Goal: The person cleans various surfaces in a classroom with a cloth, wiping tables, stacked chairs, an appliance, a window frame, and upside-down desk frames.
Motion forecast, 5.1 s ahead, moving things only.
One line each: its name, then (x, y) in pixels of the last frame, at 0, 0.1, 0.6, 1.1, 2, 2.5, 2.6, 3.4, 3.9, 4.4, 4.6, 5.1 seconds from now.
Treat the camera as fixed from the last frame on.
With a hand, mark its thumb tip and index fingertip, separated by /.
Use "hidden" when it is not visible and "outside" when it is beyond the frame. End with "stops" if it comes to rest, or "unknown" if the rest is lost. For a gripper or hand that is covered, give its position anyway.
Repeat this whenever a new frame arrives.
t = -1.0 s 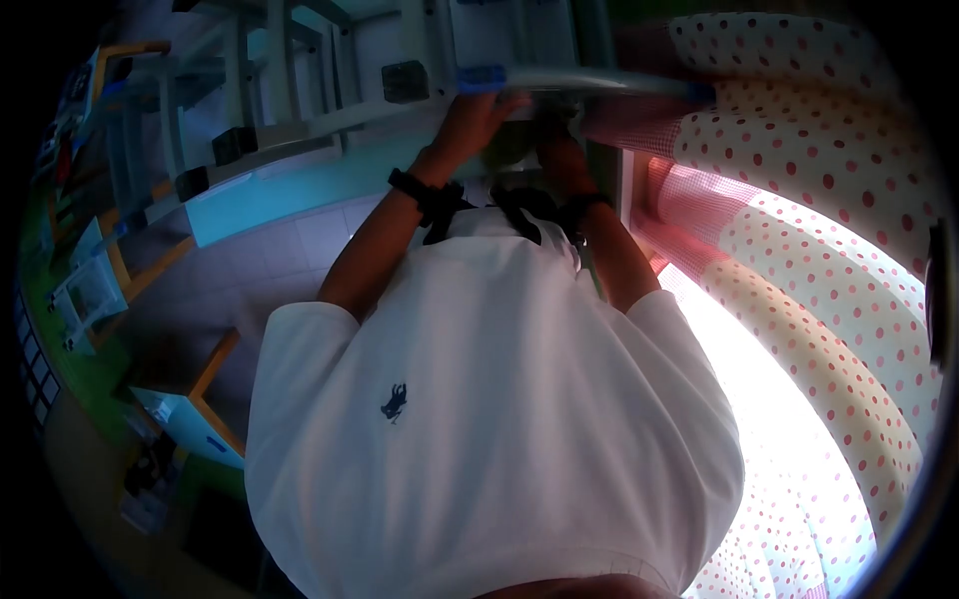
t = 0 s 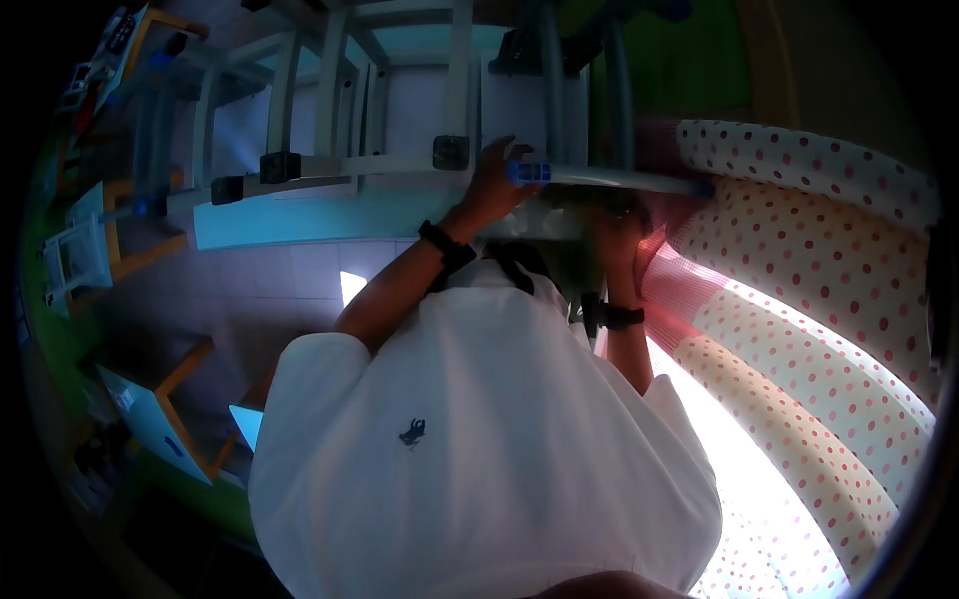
green cleaning cloth: (613, 201) (619, 199) hidden hidden (383, 206) (349, 221) (347, 221) (346, 219) (398, 195) (390, 196) (424, 203) (321, 229)
left hand: (540, 186)/(535, 155) (527, 182)/(521, 151) (531, 185)/(527, 173) (528, 189)/(524, 179) (411, 210)/(403, 195) (364, 237)/(359, 216) (362, 239)/(356, 219) (355, 233)/(354, 218) (404, 206)/(404, 194) (400, 214)/(400, 200) (430, 219)/(432, 210) (330, 240)/(328, 228)
right hand: (595, 202)/(616, 193) (596, 193)/(626, 176) (596, 193)/(619, 186) (579, 199)/(604, 180) (382, 229)/(360, 206) (368, 179)/(376, 148) (367, 179)/(378, 146) (375, 176)/(388, 148) stops

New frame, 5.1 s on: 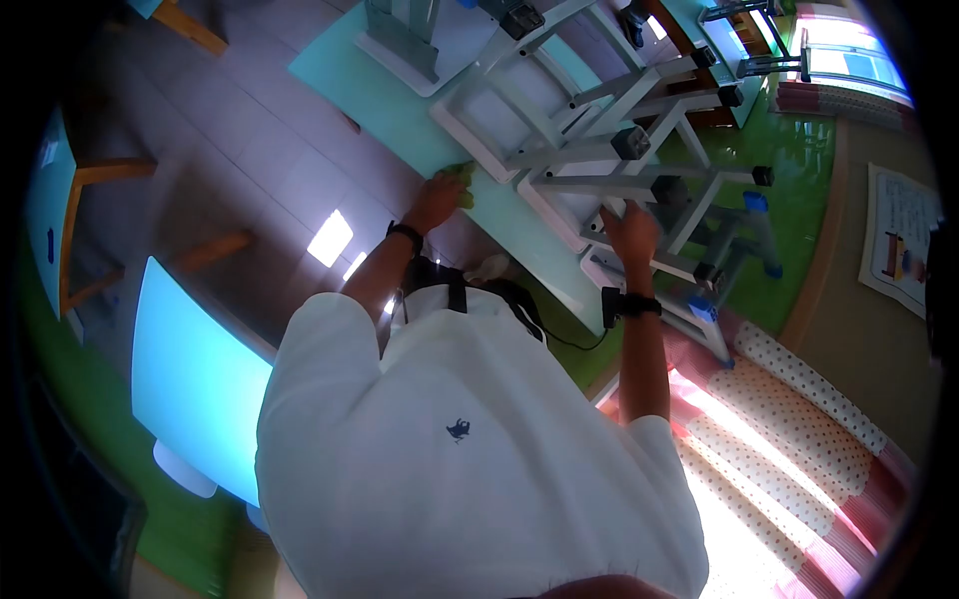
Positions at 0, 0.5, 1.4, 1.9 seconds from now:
green cleaning cloth: (457, 183) (470, 152) (455, 143) (452, 144)
left hand: (456, 199)/(464, 189) (470, 166)/(475, 156) (458, 164)/(467, 150) (443, 164)/(456, 154)
right hand: (602, 212)/(622, 205) (602, 212)/(620, 197) (601, 216)/(620, 209) (533, 222)/(544, 218)

